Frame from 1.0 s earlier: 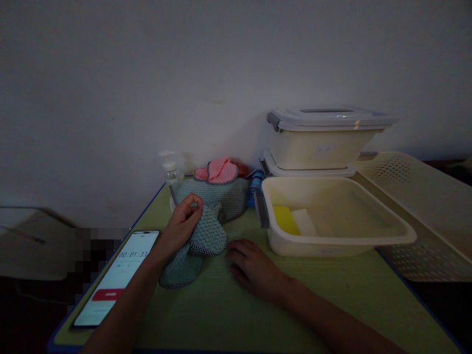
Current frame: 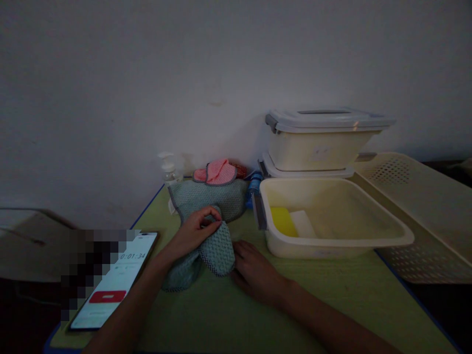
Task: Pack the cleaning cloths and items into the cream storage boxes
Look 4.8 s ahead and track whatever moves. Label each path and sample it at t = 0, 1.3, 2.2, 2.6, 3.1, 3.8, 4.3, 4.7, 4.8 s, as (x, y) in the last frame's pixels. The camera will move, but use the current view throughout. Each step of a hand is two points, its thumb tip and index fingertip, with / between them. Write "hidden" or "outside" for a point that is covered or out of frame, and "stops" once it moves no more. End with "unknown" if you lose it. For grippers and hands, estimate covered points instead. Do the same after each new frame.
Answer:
green cleaning cloth with checkered trim: (205, 251) (211, 274) (211, 274) (211, 274) (211, 274) (205, 267) (214, 268) (221, 265) (222, 265)
left hand: (221, 222)/(219, 222) (261, 175)/(260, 174) (265, 151)/(258, 141) (270, 133)/(267, 124) (262, 152)/(263, 147) (210, 264)/(226, 231) (222, 257)/(226, 230) (223, 272)/(227, 239) (222, 272)/(226, 241)
right hand: (230, 269)/(224, 262) (230, 274)/(222, 264) (231, 273)/(222, 263) (231, 273)/(224, 264) (231, 273)/(222, 263) (230, 278)/(214, 262) (230, 280)/(228, 278) (241, 269)/(239, 270) (245, 264)/(241, 265)

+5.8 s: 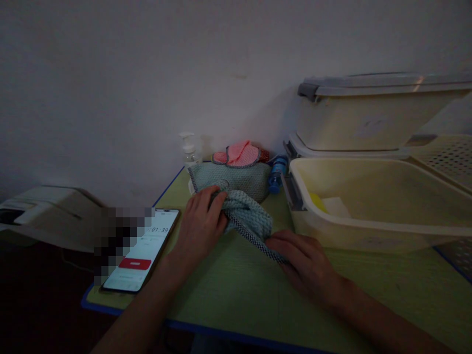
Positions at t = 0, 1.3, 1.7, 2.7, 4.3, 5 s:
green cleaning cloth with checkered trim: (246, 220) (239, 226) (252, 212) (230, 234) (233, 226) (242, 284)
left hand: (218, 208)/(227, 192) (197, 199)/(203, 183) (204, 193)/(204, 173) (182, 206)/(189, 210) (155, 169)/(158, 170) (151, 320)/(169, 318)
right hand: (283, 247)/(262, 246) (297, 253)/(295, 260) (284, 268)/(280, 278) (302, 252)/(282, 250) (351, 172)/(351, 176) unknown

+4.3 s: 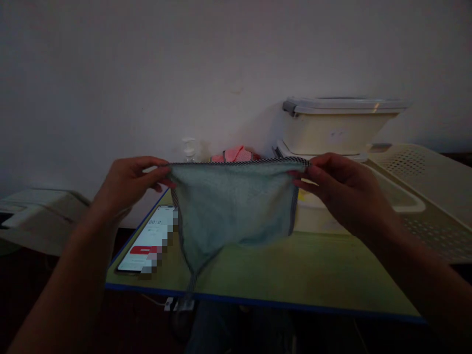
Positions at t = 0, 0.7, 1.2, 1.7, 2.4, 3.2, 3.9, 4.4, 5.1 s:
green cleaning cloth with checkered trim: (233, 205) (238, 263) (238, 261) (239, 259) (239, 257) (241, 255) (245, 256) (248, 259) (239, 258)
left hand: (171, 167)/(173, 168) (165, 290)/(179, 288) unknown

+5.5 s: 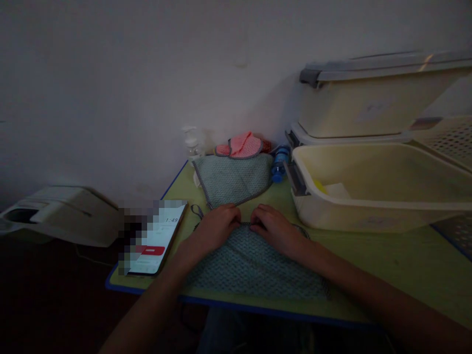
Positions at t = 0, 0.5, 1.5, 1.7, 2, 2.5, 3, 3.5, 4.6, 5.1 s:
left hand: (236, 220)/(238, 226) (235, 220)/(237, 226) (236, 234)/(244, 224) (240, 242)/(244, 219) (237, 248)/(239, 219) (234, 249)/(238, 220) (243, 254)/(241, 224) (269, 284)/(267, 241) (237, 267)/(227, 228) (346, 297)/(295, 235)
right hand: (253, 226)/(253, 227) (253, 225)/(253, 228) (249, 227)/(246, 227) (249, 231)/(240, 222) (248, 244)/(242, 217) (275, 253)/(268, 221) (281, 255)/(265, 231) (268, 301)/(256, 243) (287, 289)/(285, 236) (301, 278)/(289, 243)

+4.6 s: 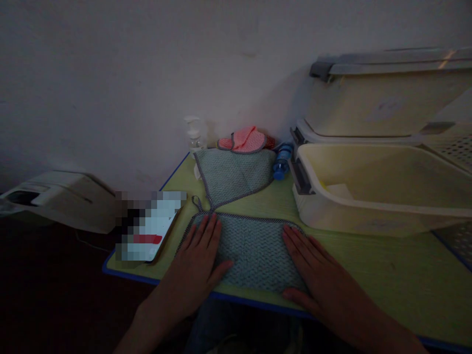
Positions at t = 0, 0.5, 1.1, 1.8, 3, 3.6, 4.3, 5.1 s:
left hand: (233, 259)/(225, 221) (340, 295)/(293, 233) (230, 263)/(220, 223) (228, 261)/(216, 223) (206, 228)/(200, 207) (197, 219)/(198, 207) (198, 218)/(196, 203) (192, 225)/(195, 201)
right hand: (282, 285)/(284, 233) (296, 275)/(287, 239) (282, 287)/(284, 233) (252, 256)/(262, 227) (220, 217)/(214, 215) (222, 218)/(213, 221) (226, 221)/(212, 226) (206, 234)/(214, 239)

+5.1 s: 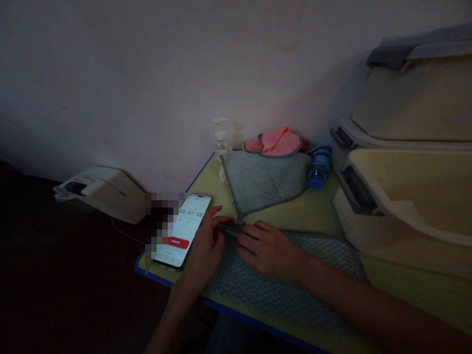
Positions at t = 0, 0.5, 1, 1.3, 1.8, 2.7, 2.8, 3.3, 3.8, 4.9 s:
green cleaning cloth with checkered trim: (281, 272) (281, 274) (279, 273) (280, 274) (281, 273) (279, 272) (279, 272) (281, 277) (287, 278) (282, 247)
left hand: (219, 234)/(223, 207) (220, 243)/(238, 226) (226, 228)/(230, 217) (227, 230)/(228, 214) (225, 228)/(236, 225) (229, 241)/(256, 228) (230, 243)/(256, 230) (247, 277)/(252, 233) (244, 279)/(250, 237) (254, 263)/(241, 228)
right hand: (236, 247)/(243, 253) (238, 257)/(245, 262) (255, 231)/(244, 231) (258, 231)/(246, 230) (255, 228)/(248, 229) (305, 282)/(291, 241) (305, 282)/(291, 241) (324, 299)/(308, 251) (382, 340)/(340, 306) (343, 283)/(336, 238)

